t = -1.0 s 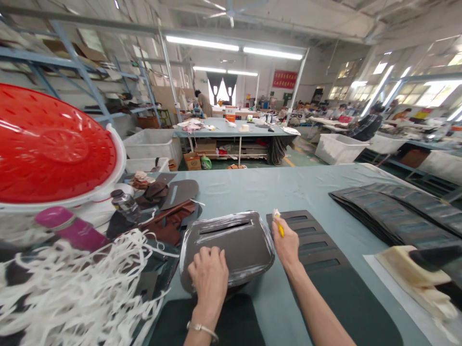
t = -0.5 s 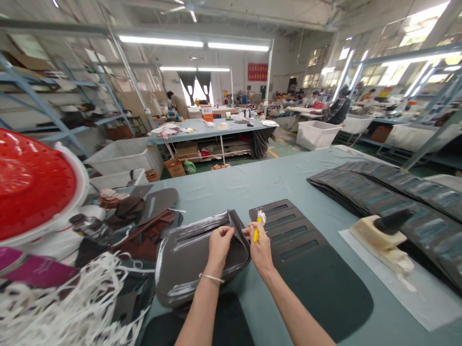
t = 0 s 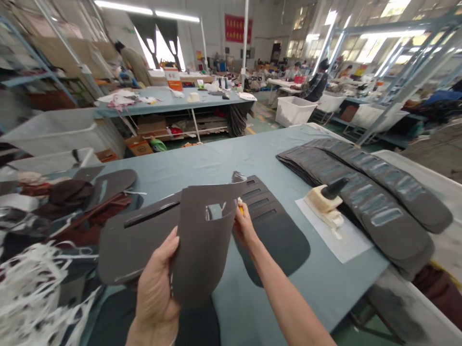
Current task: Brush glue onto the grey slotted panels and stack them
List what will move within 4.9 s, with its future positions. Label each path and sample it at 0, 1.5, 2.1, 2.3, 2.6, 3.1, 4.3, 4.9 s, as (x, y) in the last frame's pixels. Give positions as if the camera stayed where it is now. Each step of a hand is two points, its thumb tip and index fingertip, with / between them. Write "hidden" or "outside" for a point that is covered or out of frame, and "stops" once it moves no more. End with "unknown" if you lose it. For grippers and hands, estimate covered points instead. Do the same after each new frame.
yellow-handled glue brush: hidden (308, 223) (308, 223) (308, 223) (308, 223) (303, 225) (317, 233) (305, 220)
grey slotted panel: (204, 242) (275, 249) (275, 250) (275, 251) (276, 250) (269, 236) stops
dark green fabric lining: (152, 322) (152, 322) (152, 322) (152, 322) (152, 322) outside (301, 271) (227, 267)
left hand: (180, 237)/(188, 221) (250, 256)/(244, 250) (250, 258)/(245, 251) (249, 258)/(245, 251) (249, 259)/(245, 251) (207, 321)/(199, 318) (257, 268)/(252, 262) (233, 256)/(228, 248)

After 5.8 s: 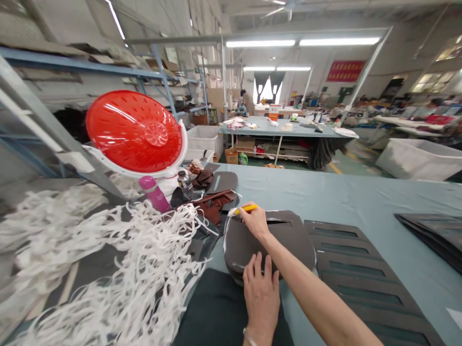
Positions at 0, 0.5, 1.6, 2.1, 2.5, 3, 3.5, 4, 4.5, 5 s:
yellow-handled glue brush: (244, 210) (329, 233) (260, 230) (269, 219) (328, 243) (342, 249) (354, 254) outside outside outside
grey slotted panel: (269, 240) (269, 240) (269, 240) (269, 240) (269, 240) (266, 242) (285, 251) outside outside outside
left hand: (272, 272)/(270, 257) (278, 273)/(273, 257) (252, 255)/(252, 244) (252, 256)/(253, 243) (281, 244)/(279, 240) (317, 235)/(309, 235) (337, 257)/(322, 238) outside outside outside
right hand: (248, 206)/(246, 206) (331, 232)/(328, 235) (267, 231)/(264, 229) (270, 219)/(267, 218) (324, 241)/(320, 232) (329, 251)/(323, 240) (332, 258)/(337, 254) outside outside outside

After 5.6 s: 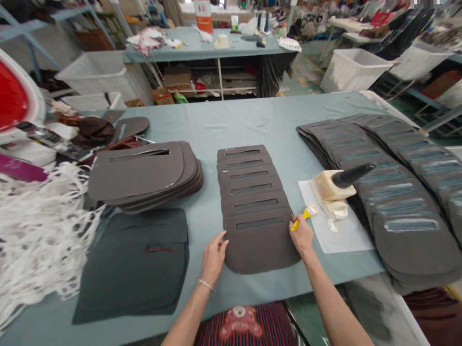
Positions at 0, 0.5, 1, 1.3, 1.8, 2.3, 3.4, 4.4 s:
yellow-handled glue brush: (302, 217) (302, 215) (307, 216) (290, 213) (191, 229) (200, 219) (161, 237) (312, 239)
dark green fabric strip: (166, 234) (166, 234) (166, 234) (166, 234) (174, 237) (190, 228) (75, 181) (75, 181)
dark green fabric lining: (132, 267) (132, 267) (132, 267) (132, 267) (132, 267) (132, 267) (120, 269) (266, 267)
left hand: (227, 241)/(226, 232) (229, 240)/(228, 230) (214, 240)/(215, 230) (153, 256)/(127, 257) (144, 269)/(147, 269) (136, 274)/(140, 274) (116, 274)/(130, 265) (234, 263)/(229, 248)
right hand: (292, 222)/(294, 221) (294, 221)/(294, 219) (294, 220)/(297, 216) (275, 222)/(278, 215) (181, 245)/(183, 241) (186, 232)/(188, 230) (146, 253)/(153, 248) (302, 247)/(300, 243)

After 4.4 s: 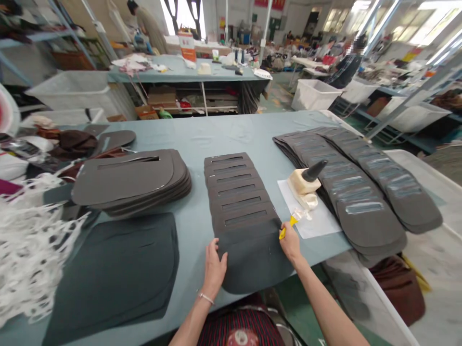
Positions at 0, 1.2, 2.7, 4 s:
yellow-handled glue brush: (290, 224) (169, 158) (116, 145) (154, 163)
left hand: (224, 252)/(219, 240) (62, 190)/(64, 186) (127, 192)/(129, 184) (97, 187)/(103, 179)
right hand: (283, 233)/(282, 229) (159, 160)/(166, 162) (113, 143)/(117, 149) (145, 162)/(153, 163)

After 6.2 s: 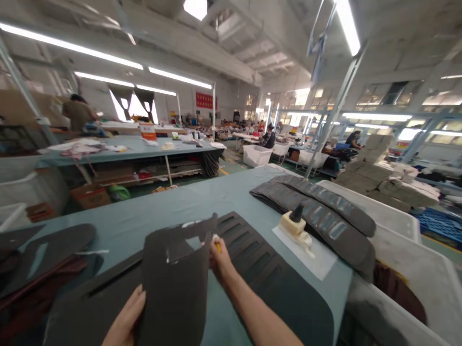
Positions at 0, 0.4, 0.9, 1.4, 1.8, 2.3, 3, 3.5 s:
yellow-handled glue brush: (217, 245) (300, 277) (320, 278) (318, 276) (316, 275) (314, 273) (314, 275) (317, 270)
grey slotted panel: (177, 281) (251, 318) (300, 330) (301, 328) (301, 330) (301, 330) (301, 329) (304, 327)
left hand: (153, 295)/(157, 277) (220, 333)/(220, 330) outside outside/(271, 344) outside/(270, 345) outside/(271, 344) outside/(271, 343) outside/(273, 341)
right hand: (209, 243)/(212, 247) (288, 279)/(294, 281) (313, 282)/(315, 284) (312, 285)/(313, 284) (313, 285)/(313, 284) (312, 285)/(311, 283) (311, 285)/(311, 283) (312, 282)/(312, 276)

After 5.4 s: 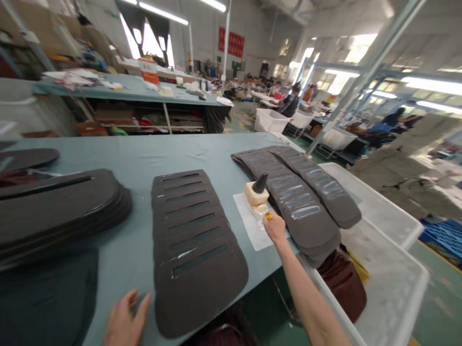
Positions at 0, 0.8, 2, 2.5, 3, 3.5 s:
yellow-handled glue brush: (267, 216) (227, 244) (210, 238) (197, 234) (190, 238) hidden
left hand: (152, 295)/(144, 289) (164, 293)/(163, 282) (159, 282)/(162, 271) (160, 268)/(162, 259) stops
right hand: (268, 217)/(267, 217) (220, 244)/(221, 246) (206, 238)/(208, 240) (195, 234)/(196, 236) (187, 239)/(188, 240) unknown

